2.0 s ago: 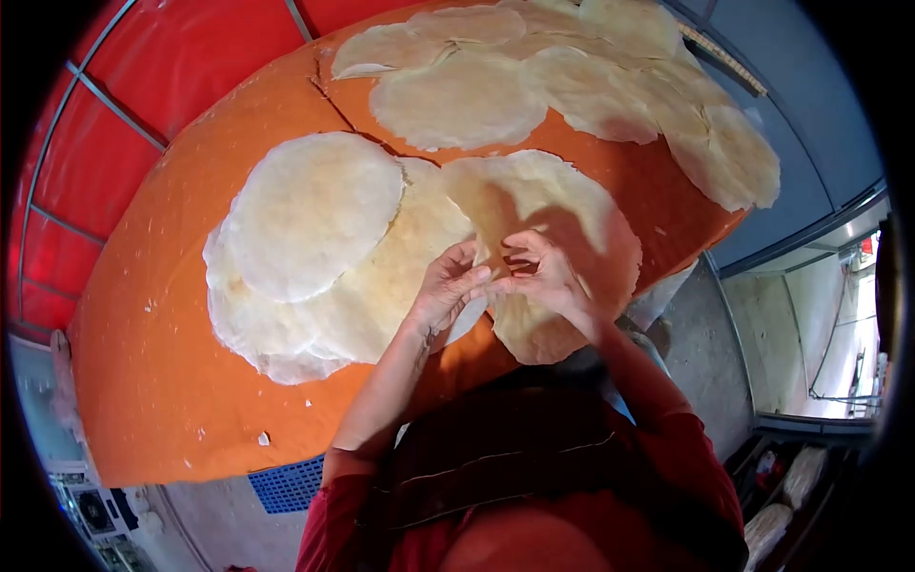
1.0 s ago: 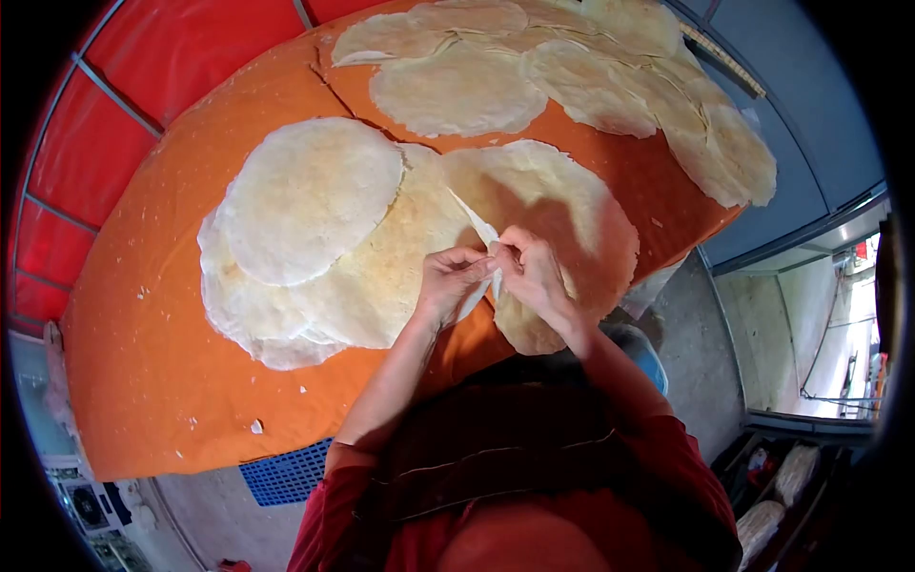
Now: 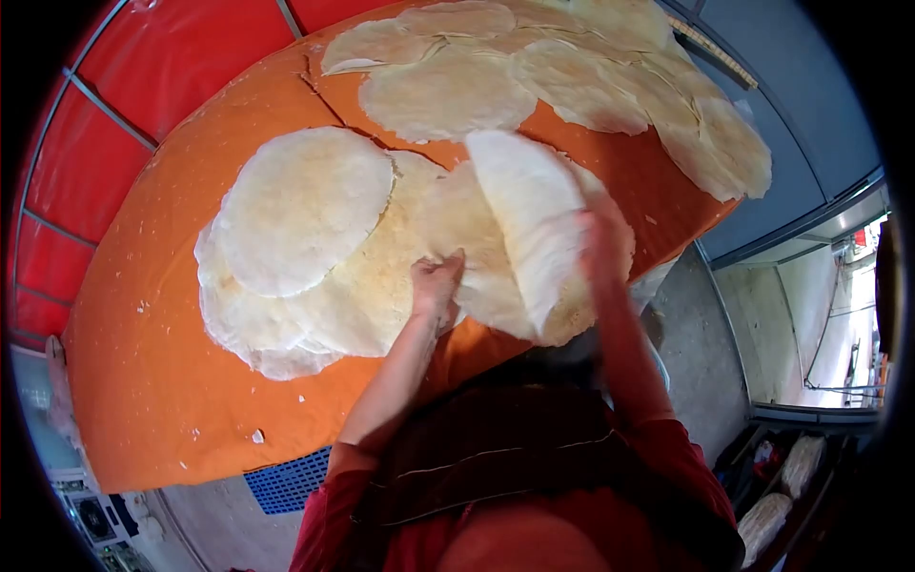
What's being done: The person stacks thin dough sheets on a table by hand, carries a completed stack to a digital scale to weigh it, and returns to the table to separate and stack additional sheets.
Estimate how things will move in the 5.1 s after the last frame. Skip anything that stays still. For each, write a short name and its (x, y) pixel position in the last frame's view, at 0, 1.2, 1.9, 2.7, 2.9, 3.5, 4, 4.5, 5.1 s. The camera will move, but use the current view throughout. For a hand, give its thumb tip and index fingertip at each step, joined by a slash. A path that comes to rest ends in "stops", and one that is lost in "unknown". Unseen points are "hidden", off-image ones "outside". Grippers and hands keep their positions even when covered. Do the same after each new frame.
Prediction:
thin round dough sheet: (540, 229) (256, 154) (274, 164) (274, 164) (274, 164) hidden hidden hidden hidden
thin round dough sheet: (469, 250) (245, 314) (245, 314) (245, 314) (245, 314) (245, 314) hidden hidden hidden
thin round dough sheet: (446, 94) hidden (373, 11) (412, 152) (422, 155) (355, 145) (421, 203) stops
thin round dough sheet: hidden hidden hidden hidden (380, 200) (136, 233) (290, 198) stops
thin round dough sheet: (579, 86) (579, 86) (579, 86) (579, 86) (579, 86) (579, 86) (579, 86) (558, 94) (539, 174)
left hand: (461, 250)/(456, 254) (240, 264)/(225, 238) (338, 227)/(312, 209) (363, 218)/(354, 181) (380, 212)/(372, 190) (84, 168)/(93, 135) (332, 243)/(314, 198) (429, 208)/(415, 182) (467, 164)/(484, 162)
right hand: (581, 224)/(579, 230) (417, 115)/(427, 123) (415, 22)/(417, 21) (395, 234)/(396, 168) (403, 212)/(407, 181) (465, 85)/(452, 82) (575, 141)/(579, 129) (557, 115)/(567, 122) (505, 197)/(505, 166)

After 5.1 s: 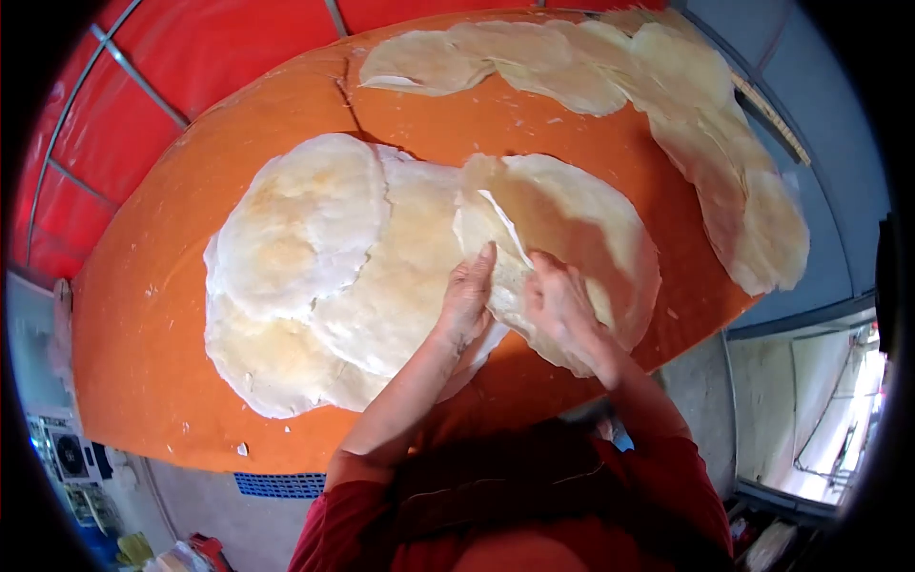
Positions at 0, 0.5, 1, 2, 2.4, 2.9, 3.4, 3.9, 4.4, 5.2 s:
thin round dough sheet: (565, 257) (410, 229) (435, 290) (435, 290) (435, 290) (435, 290) (435, 290) hidden hidden hidden
thin round dough sheet: (489, 250) (158, 221) (298, 266) (298, 266) (298, 266) (298, 266) (298, 266) hidden hidden hidden
thin round dough sheet: hidden hidden hidden (620, 290) (632, 285) (636, 284) (643, 263) (413, 200) (469, 291) (469, 291)
thin round dough sheet: hidden hidden hidden hidden hidden hidden (592, 269) (143, 257) (282, 186) (296, 259)
left hand: (483, 247)/(504, 242) (87, 232)/(99, 219) (308, 392)/(310, 348) (615, 292)/(610, 279) (632, 312)/(624, 280) (646, 344)/(643, 284) (586, 275)/(589, 245) (46, 238)/(53, 224) (312, 164)/(320, 147) (372, 207)/(336, 178)
right hand: (518, 293)/(526, 253) (523, 198)/(518, 163) (635, 314)/(640, 308) (657, 310)/(662, 262) (636, 350)/(656, 282) (641, 365)/(661, 315) (689, 264)/(691, 246) (504, 159)/(491, 144) (531, 144)/(534, 153) (436, 73)/(438, 75)

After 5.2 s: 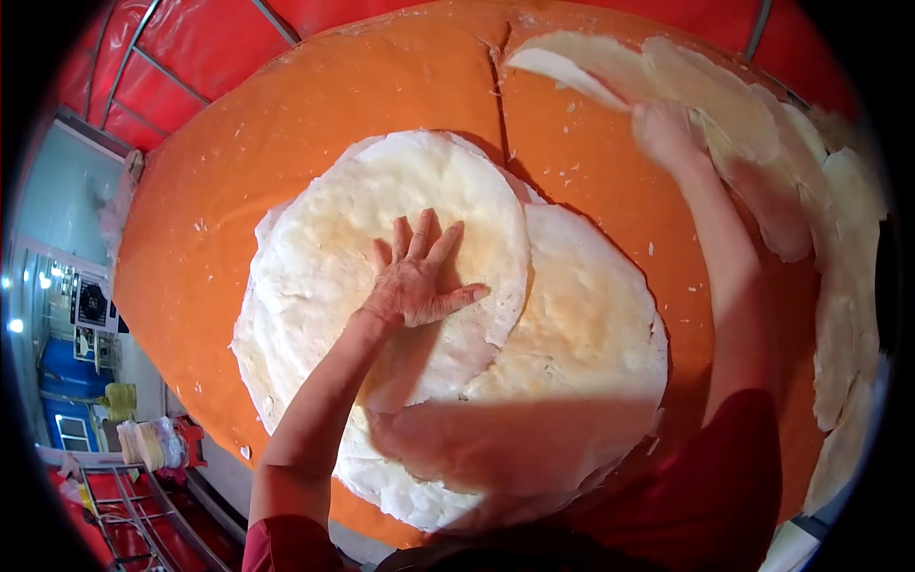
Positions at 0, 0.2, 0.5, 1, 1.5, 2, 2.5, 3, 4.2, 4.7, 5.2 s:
thin round dough sheet: (593, 71) (571, 225) (609, 232) (650, 116) (567, 336) (567, 336) (567, 336) (567, 336) hidden hidden hidden
thin round dough sheet: hidden hidden (513, 194) (392, 173) (382, 273) (404, 316) (404, 316) (404, 316) hidden hidden hidden
thin round dough sheet: hidden hidden hidden hidden (789, 238) (786, 208) (778, 332) (739, 425) (582, 308) (582, 308) hidden
thin round dough sheet: hidden hidden hidden hidden hidden hidden hidden (673, 362) (395, 269) stops
thin round dough sheet: hidden hidden (721, 112) (721, 112) (721, 112) (721, 112) (721, 112) (721, 112) (721, 112) (719, 160) (835, 234)
left hand: (482, 300)/(447, 222) (510, 248)/(507, 234) (541, 266)/(542, 209) (200, 156)/(230, 147) (297, 424)/(311, 400) (328, 502)/(322, 474) (650, 478)/(646, 429) (696, 471)/(711, 423) (479, 410)/(468, 326) (557, 386)/(548, 295) (691, 319)/(665, 313)
right hand: (643, 115)/(644, 119) (596, 348)/(601, 260) (528, 346)/(564, 268) unknown

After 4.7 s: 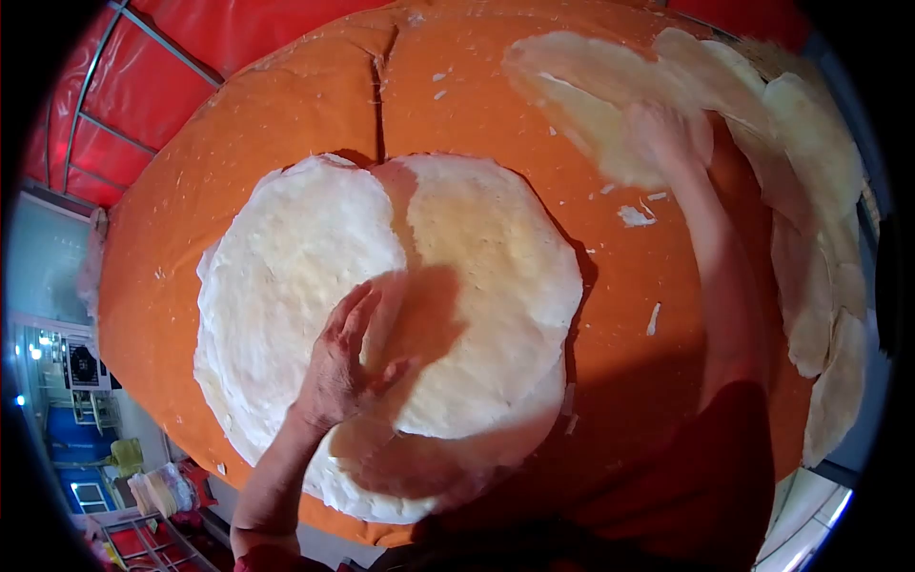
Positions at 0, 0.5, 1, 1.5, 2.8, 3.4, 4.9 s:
thin round dough sheet: (603, 107) (757, 153) (801, 262) (355, 261) (407, 356) (407, 356) hidden
thin round dough sheet: hidden (593, 273) (586, 271) (148, 252) (273, 338) (273, 338) hidden
thin round dough sheet: (801, 300) (801, 300) (801, 300) (801, 300) (795, 353) (739, 443) (303, 369)
thin round dough sheet: hidden hidden hidden hidden hidden (635, 502) (195, 412)
left hand: (412, 371)/(383, 288) (550, 286)/(528, 283) (502, 269)/(494, 258) (33, 234)/(37, 207) (571, 522)/(583, 482) (582, 474)/(598, 444) (281, 453)/(253, 420)
right hand: (640, 123)/(640, 124) (849, 131)/(848, 135) unknown

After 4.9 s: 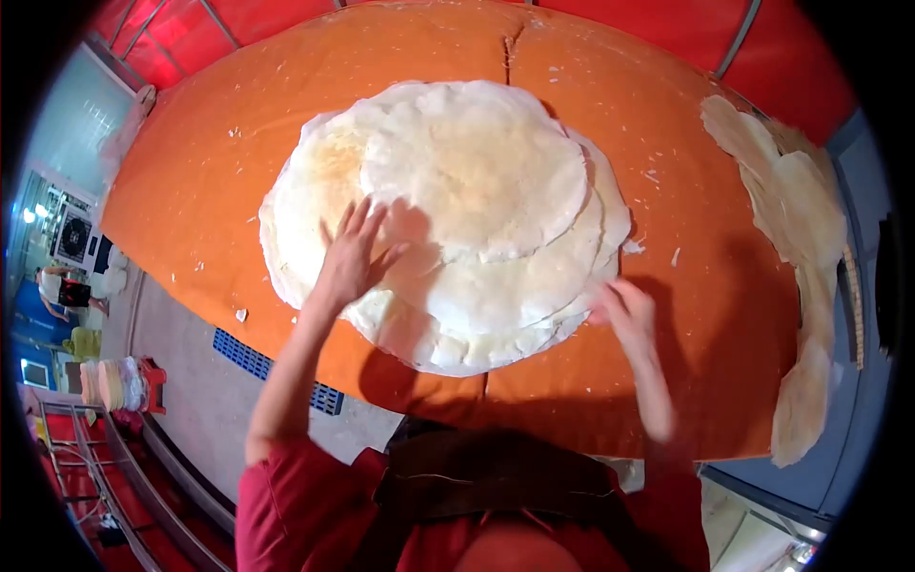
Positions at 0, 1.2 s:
left hand: (399, 248)/(382, 213) outside
right hand: (603, 290)/(598, 286) outside

